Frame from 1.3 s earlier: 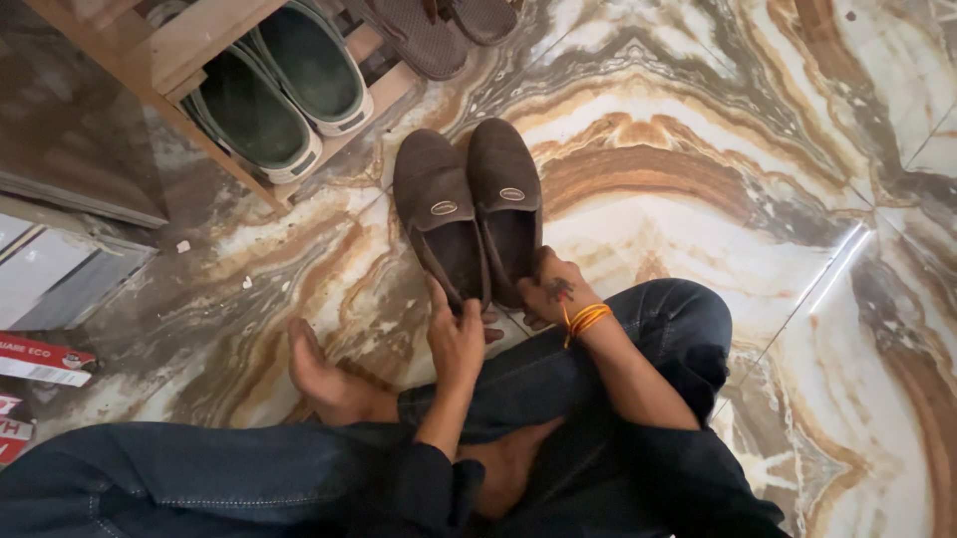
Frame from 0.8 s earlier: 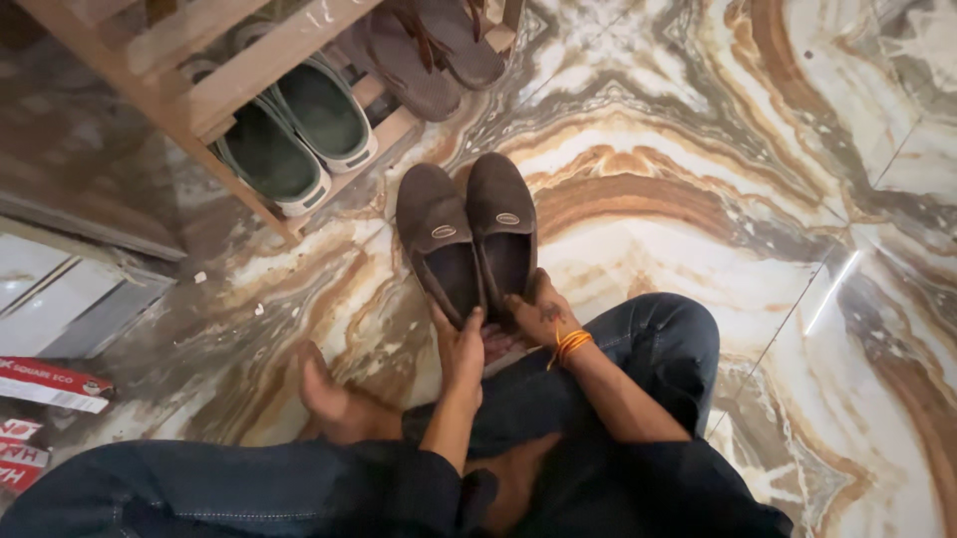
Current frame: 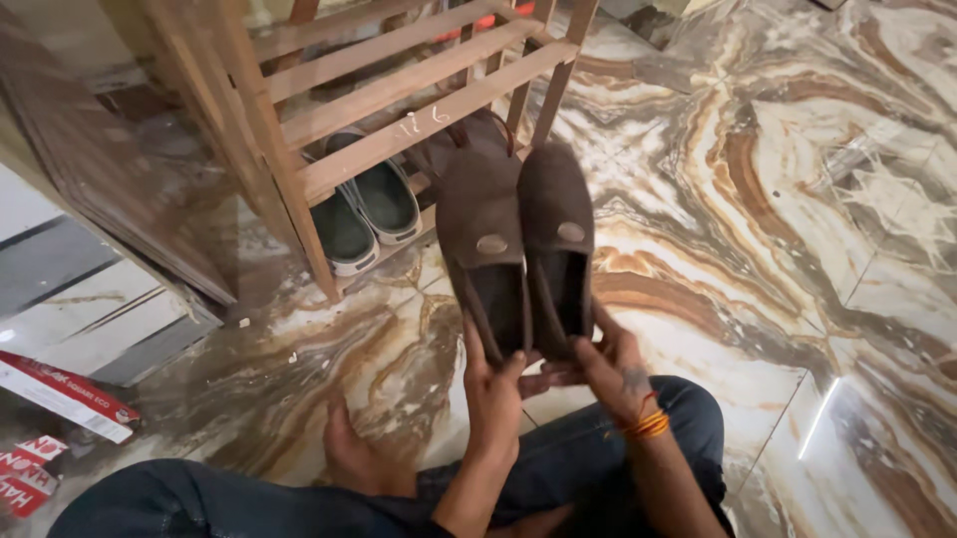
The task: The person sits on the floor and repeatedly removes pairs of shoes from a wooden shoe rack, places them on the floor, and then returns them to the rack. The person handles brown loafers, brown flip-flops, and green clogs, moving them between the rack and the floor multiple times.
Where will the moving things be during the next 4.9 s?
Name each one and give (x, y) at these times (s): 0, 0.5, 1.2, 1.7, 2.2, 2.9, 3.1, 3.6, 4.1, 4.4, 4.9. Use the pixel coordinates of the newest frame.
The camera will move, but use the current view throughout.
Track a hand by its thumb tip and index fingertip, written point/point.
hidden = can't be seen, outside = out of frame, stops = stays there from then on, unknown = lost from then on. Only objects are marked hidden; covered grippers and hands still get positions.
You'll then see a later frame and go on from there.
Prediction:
pair of brown loafers: (517, 247) (355, 70) (351, 130) stops
left hand: (520, 353)/(466, 307) (391, 134)/(320, 132) (425, 238)/(381, 204) (511, 416)/(508, 378) (512, 426)/(513, 389) (486, 420)/(496, 419) (484, 419)/(492, 421) (486, 416)/(495, 417) (498, 405)/(495, 358) (497, 391)/(484, 348) (497, 403)/(505, 394)
right hand: (578, 337)/(579, 294) (455, 87)/(442, 98) (435, 261)/(424, 242) (474, 364)/(470, 371) (497, 383)/(503, 377) (498, 415)/(497, 407) (499, 433)/(502, 417) (510, 380)/(503, 368) (492, 374)/(482, 366) (503, 360)/(490, 350) (491, 370)/(496, 374)

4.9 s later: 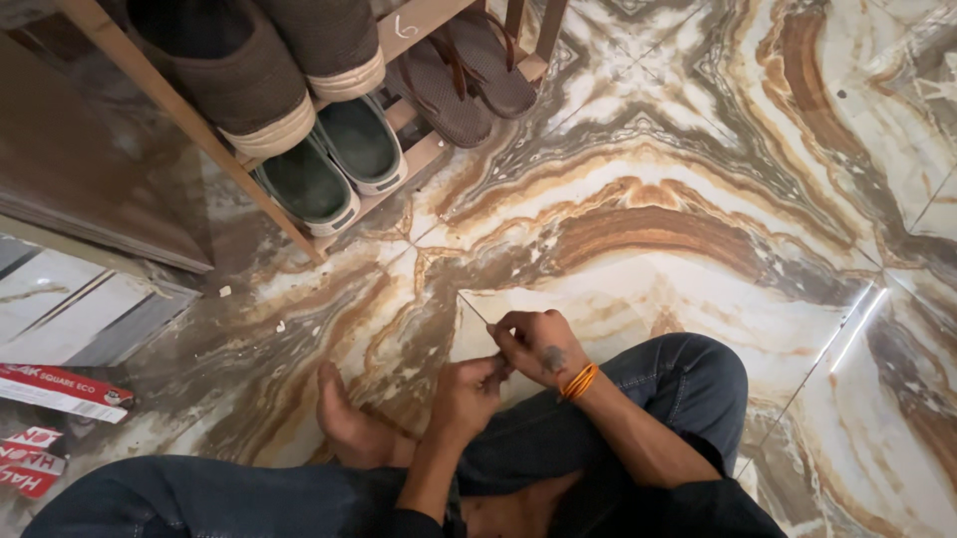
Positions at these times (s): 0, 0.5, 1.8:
left hand: (499, 368)/(508, 357) (506, 376)/(496, 372) (502, 386)/(493, 404)
right hand: (492, 332)/(499, 334) (479, 346)/(489, 347) (399, 274)/(399, 261)

